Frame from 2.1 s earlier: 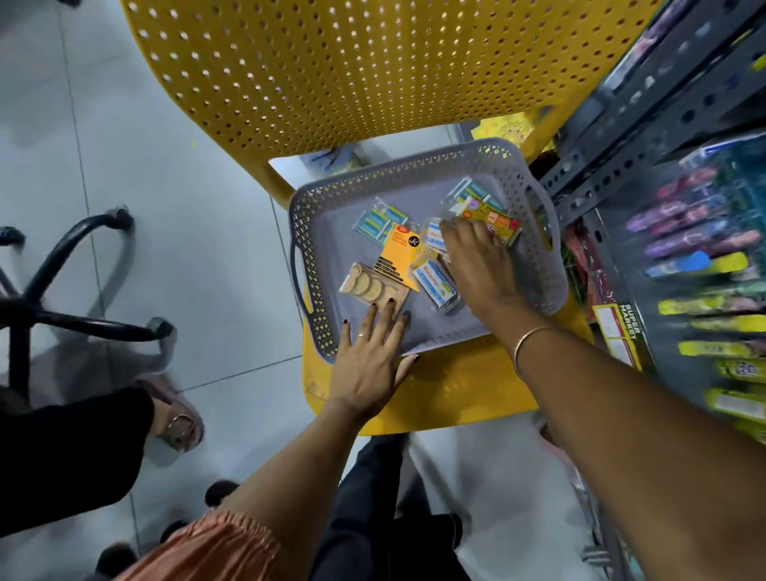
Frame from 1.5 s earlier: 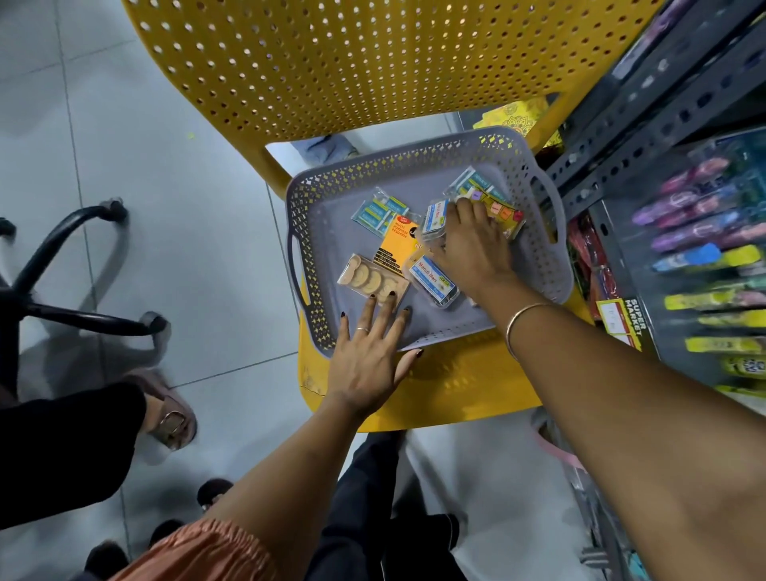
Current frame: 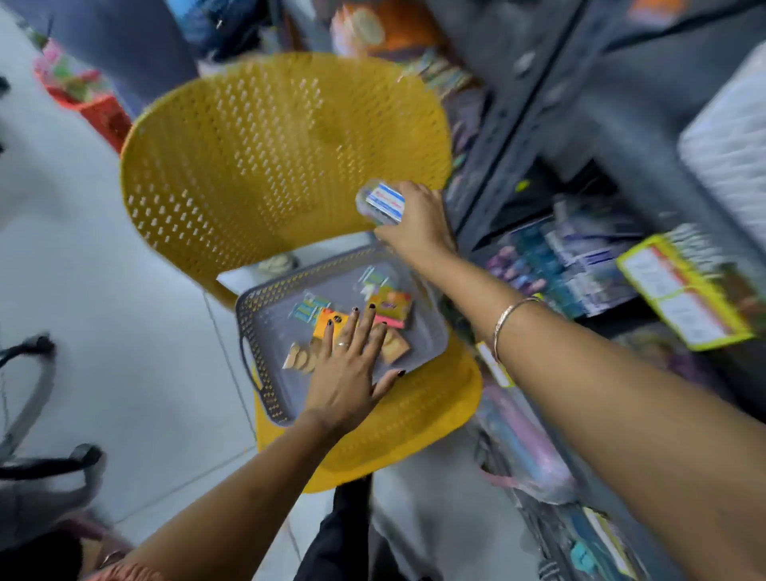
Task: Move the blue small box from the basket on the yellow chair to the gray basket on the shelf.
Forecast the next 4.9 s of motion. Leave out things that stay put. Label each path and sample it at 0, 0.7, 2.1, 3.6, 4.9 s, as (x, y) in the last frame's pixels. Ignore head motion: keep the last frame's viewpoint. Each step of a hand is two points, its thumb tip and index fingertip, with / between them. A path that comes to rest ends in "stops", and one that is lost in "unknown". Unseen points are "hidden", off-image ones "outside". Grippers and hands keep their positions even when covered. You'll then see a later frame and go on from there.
small clear box with blue label: (382, 202) hidden outside hidden hidden

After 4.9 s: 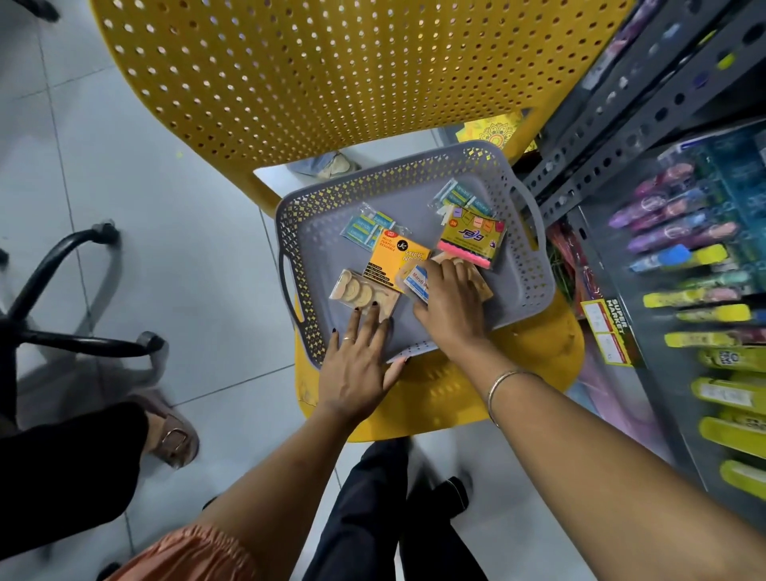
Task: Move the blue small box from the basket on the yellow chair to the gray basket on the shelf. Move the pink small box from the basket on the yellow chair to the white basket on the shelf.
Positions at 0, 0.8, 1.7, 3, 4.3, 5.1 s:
left hand: (407, 347)/(383, 322) (681, 244)/(573, 139) unknown

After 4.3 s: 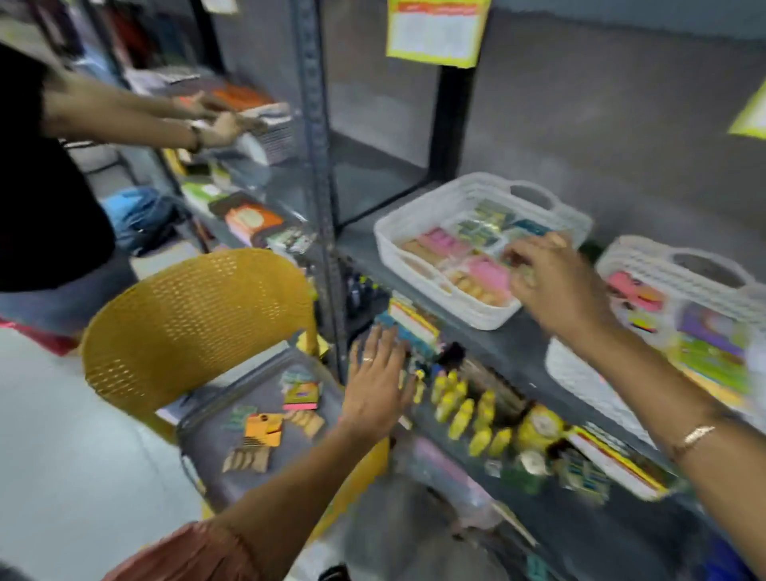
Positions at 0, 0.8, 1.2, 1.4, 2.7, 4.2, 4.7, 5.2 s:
peach-pink box with pale ovals: (306, 420) (306, 420) (298, 420) (298, 415) (466, 250) hidden hidden hidden
left hand: (412, 374)/(399, 347) (296, 456)/(279, 459) (296, 456)/(282, 463) (296, 455)/(280, 460) (432, 257)/(429, 229) (380, 274)/(364, 241) (299, 411)/(281, 406) (307, 439)/(288, 429)
right hand: (513, 271)/(501, 253) (305, 435)/(311, 414) (305, 430)/(312, 407) (305, 424)/(310, 401) (448, 265)/(475, 254) (418, 227)/(423, 213) (308, 361)/(308, 354) (309, 399)/(303, 390)

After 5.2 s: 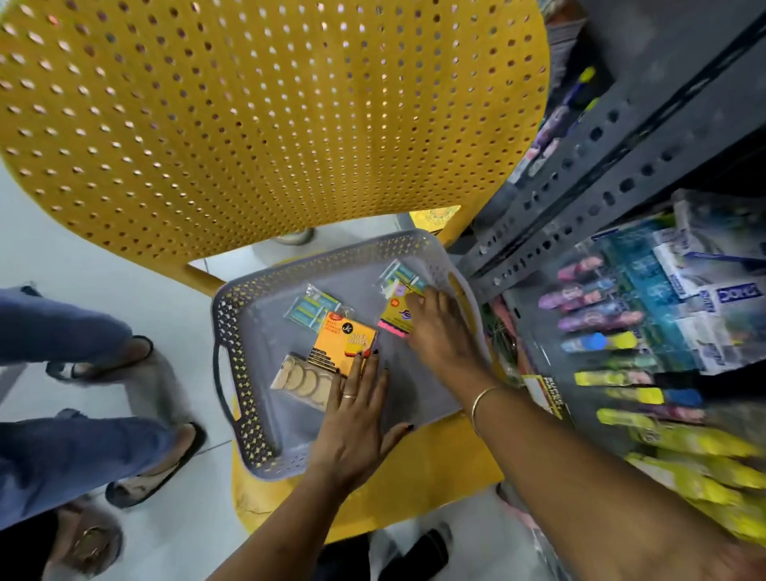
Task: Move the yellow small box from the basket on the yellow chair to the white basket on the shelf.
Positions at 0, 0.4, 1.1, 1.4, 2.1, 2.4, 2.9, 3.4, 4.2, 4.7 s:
yellow box with pink edge: (401, 309) (409, 289) hidden hidden hidden hidden hidden hidden hidden hidden
right hand: (423, 329)/(417, 308) (405, 324)/(427, 280) unknown

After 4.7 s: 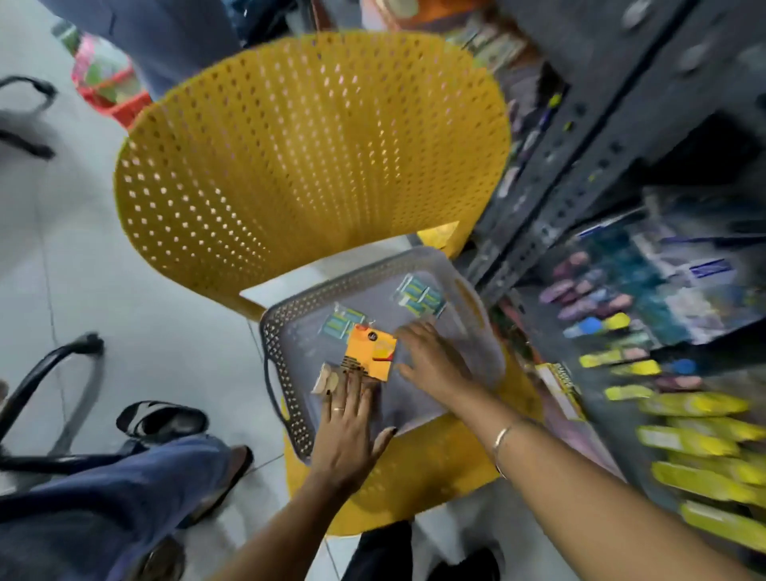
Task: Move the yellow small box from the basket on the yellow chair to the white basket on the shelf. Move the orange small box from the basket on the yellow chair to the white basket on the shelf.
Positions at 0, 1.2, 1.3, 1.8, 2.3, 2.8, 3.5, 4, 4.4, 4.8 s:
orange box with black stripes: (370, 352) (442, 234) (523, 146) hidden hidden hidden hidden hidden hidden hidden
brown box with tan ovals: (327, 380) (327, 380) (327, 380) (327, 380) (327, 380) (327, 380) (327, 380) (327, 380) (327, 380) (344, 385)
left hand: (394, 420)/(368, 384) (419, 383)/(384, 342) (451, 358)/(405, 301) unknown
right hand: (395, 372)/(393, 337) (449, 277)/(464, 199) (500, 229)/(527, 119) unknown

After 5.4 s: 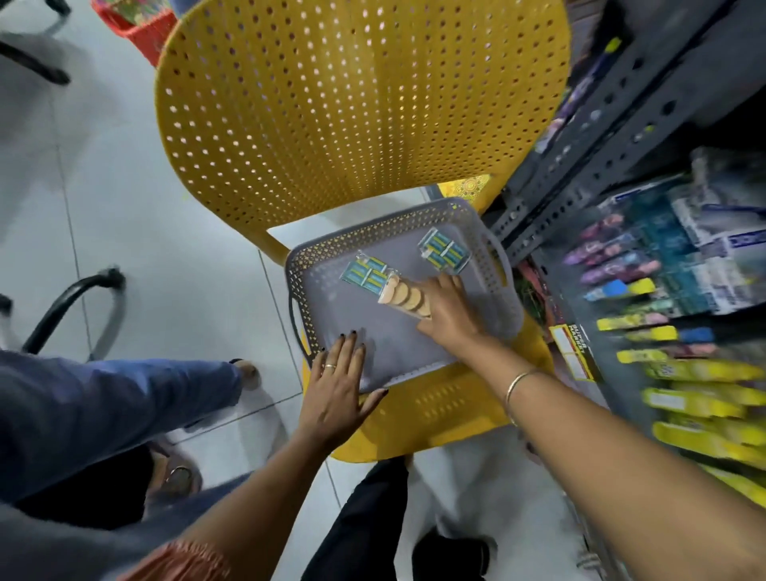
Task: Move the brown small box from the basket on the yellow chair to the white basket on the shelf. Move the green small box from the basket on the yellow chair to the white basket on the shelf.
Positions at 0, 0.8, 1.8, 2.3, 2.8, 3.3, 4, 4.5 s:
brown box with tan ovals: (406, 297) hidden hidden outside outside outside hidden hidden
left hand: (388, 381)/(360, 350) outside unknown

